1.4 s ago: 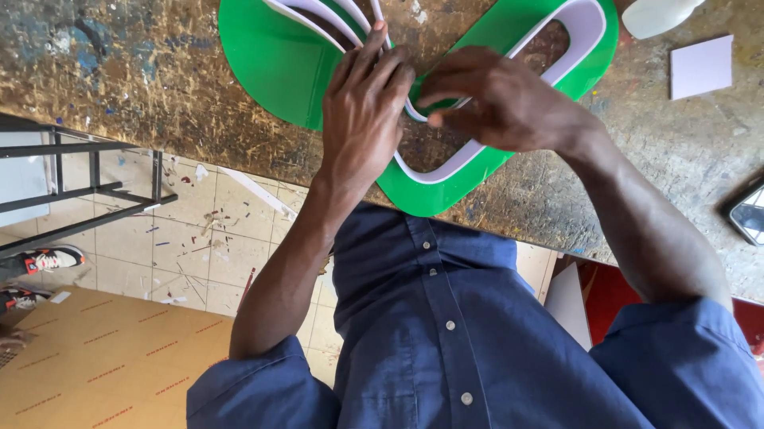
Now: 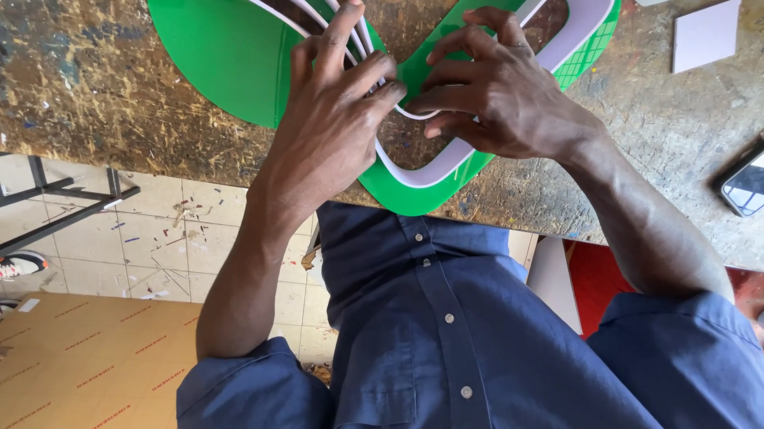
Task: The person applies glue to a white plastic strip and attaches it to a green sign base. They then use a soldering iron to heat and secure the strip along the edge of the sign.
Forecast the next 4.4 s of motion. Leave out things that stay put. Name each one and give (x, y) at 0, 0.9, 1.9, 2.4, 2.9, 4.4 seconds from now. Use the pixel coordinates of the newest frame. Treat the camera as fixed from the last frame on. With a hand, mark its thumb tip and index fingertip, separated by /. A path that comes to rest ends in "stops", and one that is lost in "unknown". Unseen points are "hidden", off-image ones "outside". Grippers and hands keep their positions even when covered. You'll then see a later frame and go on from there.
long white plastic strip: (364, 36) (365, 33) outside outside (357, 10) (420, 117)
left hand: (368, 96)/(386, 100) (376, 97)/(387, 105) (372, 109)/(383, 107) (393, 72)/(394, 71) (401, 66)/(390, 86) (399, 83)/(399, 94)
right hand: (423, 132)/(413, 109) (409, 114)/(404, 112) (417, 107)/(412, 101) (414, 111)/(411, 106) (421, 104)/(410, 102) (453, 100)/(428, 109)

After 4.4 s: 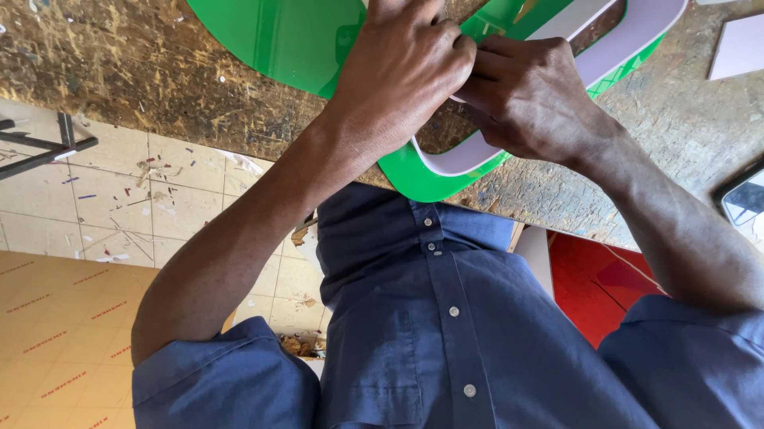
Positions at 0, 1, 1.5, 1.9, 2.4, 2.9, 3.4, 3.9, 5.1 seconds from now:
long white plastic strip: (456, 98) (454, 98) (441, 91) (448, 96) (445, 95) (443, 94) (440, 93) (445, 94) (432, 75)
left hand: (437, 57)/(437, 69) (431, 55)/(435, 69) (431, 49)/(427, 69) (450, 40)/(437, 16) (456, 39)/outside (450, 32)/outside (448, 31)/(444, 8) (437, 33)/(445, 26) (422, 58)/(426, 71)
right hand: (493, 83)/(466, 90) (473, 79)/(450, 87) (479, 90)/(453, 88) (479, 89)/(462, 89) (451, 76)/(466, 89) (456, 71)/(465, 80) (448, 73)/(470, 81) (460, 92)/(455, 75) (448, 102)/(463, 103)

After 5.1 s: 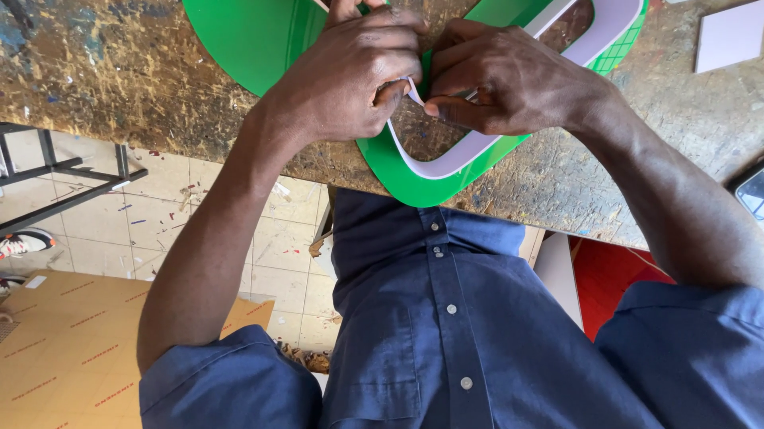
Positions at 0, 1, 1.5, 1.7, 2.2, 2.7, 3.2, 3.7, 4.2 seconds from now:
green sign base with white edging: (430, 74) (423, 75) (422, 76) (424, 75) (440, 76) (450, 63) (435, 42) (440, 39) (443, 35)
long white plastic strip: (413, 91) (413, 91) (411, 90) (412, 90) outside outside stops
translucent white glue bottle: outside outside outside outside outside outside (499, 36) stops
left hand: (404, 76)/(409, 88) (399, 70)/(401, 74) (388, 72)/(395, 78) (397, 69)/(405, 71) (403, 65)/(409, 74) (413, 68)/(414, 71) (413, 56)/(415, 66) (417, 54)/(417, 63) (415, 49)/(416, 64)
right hand: (427, 112)/(445, 112) (423, 113)/(437, 114) (423, 111)/(435, 112) (420, 111)/(439, 109) (691, 4)/outside outside (469, 67)/(486, 14) (477, 44)/(485, 20) (467, 51)/(477, 26)

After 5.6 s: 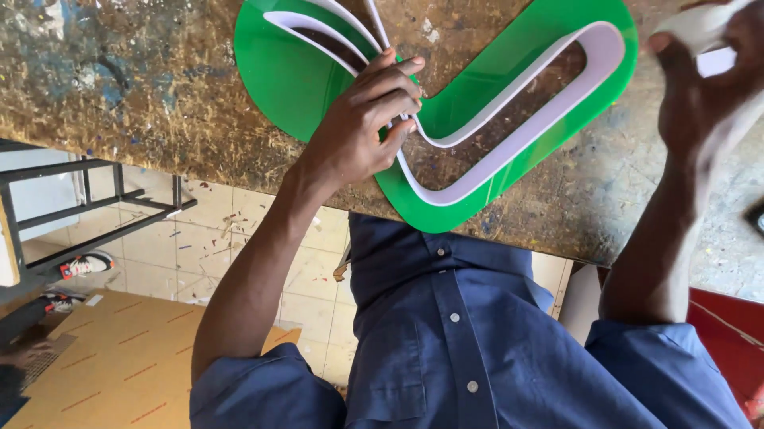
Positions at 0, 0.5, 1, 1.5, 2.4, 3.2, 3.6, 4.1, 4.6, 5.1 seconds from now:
green sign base with white edging: (442, 119) (441, 121) (465, 120) (461, 118) (484, 109) (489, 103) (490, 103) (487, 101) (482, 100) (485, 95)
long white plastic strip: (380, 29) (376, 32) (371, 72) (379, 75) (343, 28) (353, 21) (371, 22) (373, 20) (376, 21) (389, 2)
translucent white glue bottle: (698, 26) (723, 22) (723, 22) hidden hidden hidden hidden hidden hidden hidden
left hand: (416, 116)/(417, 116) (416, 121)/(418, 119) (445, 131)/(440, 137) (440, 129)/(437, 124) (384, 93)/(427, 97) (388, 88)/(423, 98) (428, 85)/(434, 95) (424, 80)/(437, 96) (406, 88)/(436, 99) (435, 70)/(440, 69)
right hand: (651, 35)/(690, 31) (596, 110)/(647, 67) (548, 54)/(540, 57) (457, 131)/(460, 137) (501, 125)/(500, 125) (512, 117)/(512, 126) (501, 119)/(515, 126) (499, 125)/(501, 129) (504, 124)/(488, 123) (499, 119)/(491, 125)

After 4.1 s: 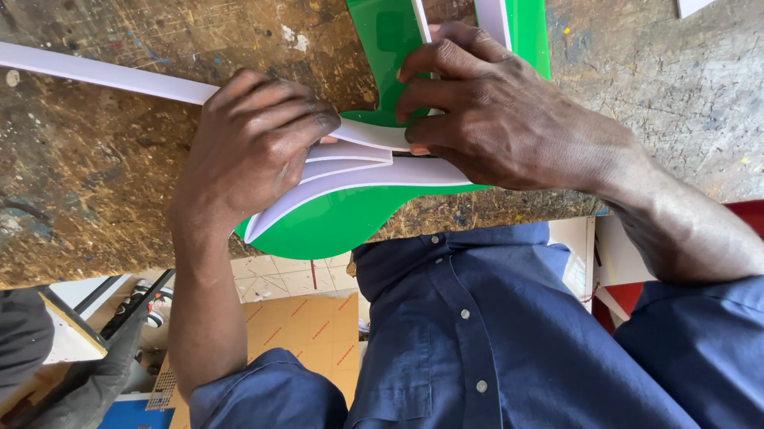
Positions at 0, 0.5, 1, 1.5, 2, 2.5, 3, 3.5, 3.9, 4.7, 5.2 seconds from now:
long white plastic strip: (201, 94) (209, 87) (209, 60) (231, 87) (235, 96) (234, 96) (232, 98) (236, 104) (239, 101) (249, 92) (242, 97)
left hand: (308, 115)/(332, 126) (297, 128)/(334, 127) (317, 96)/(317, 99) (292, 133)/(321, 126) (297, 125)/(318, 114) (300, 124)/(319, 117) (306, 128)/(317, 128) (308, 133)/(321, 143) (303, 127)/(321, 128) (299, 130)/(317, 133) (292, 139)/(320, 141)
right hand: (409, 148)/(417, 145) (417, 141)/(399, 143) (409, 138)/(404, 142) (417, 144)/(403, 147) (416, 145)/(406, 146) (416, 150)/(403, 147) (415, 154)/(404, 151) (426, 146)/(422, 154) (421, 149)/(418, 153) (421, 147)/(416, 151) (427, 131)/(381, 135)

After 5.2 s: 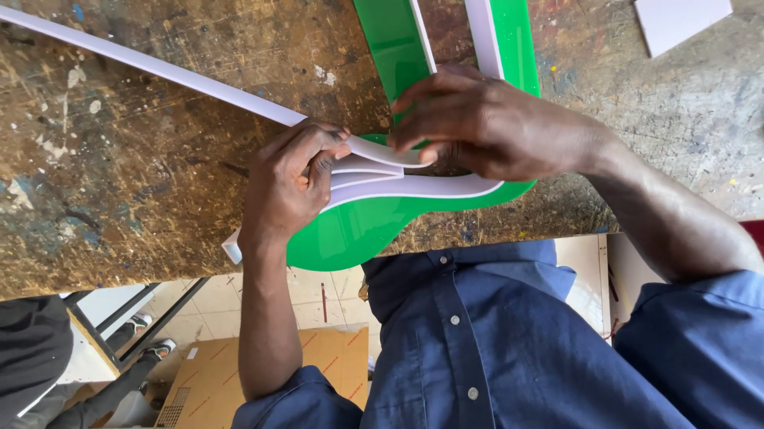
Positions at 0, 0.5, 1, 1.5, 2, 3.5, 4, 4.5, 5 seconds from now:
green sign base with white edging: (400, 138) (398, 155) (404, 149) (403, 119) (393, 115) (396, 97) (371, 120) (389, 105) (387, 113)
long white plastic strip: (281, 114) (247, 130) (255, 136) (251, 152) (232, 132) (238, 115) (213, 129) (222, 105) (218, 105)
left hand: (318, 152)/(342, 154) (327, 151)/(338, 162) (344, 155)/(365, 159) (348, 152)/(385, 135) (355, 159)/(386, 133) (367, 115)/(382, 109) (289, 146)/(309, 121) (276, 119)/(276, 119) (302, 132)/(314, 131)
right hand: (434, 144)/(394, 146) (433, 155)/(416, 133) (424, 129)/(398, 115) (395, 77)/(373, 62) (353, 105)/(338, 82) (361, 79)/(346, 55) (392, 105)/(365, 94) (443, 100)/(411, 36) (429, 106)/(385, 78)

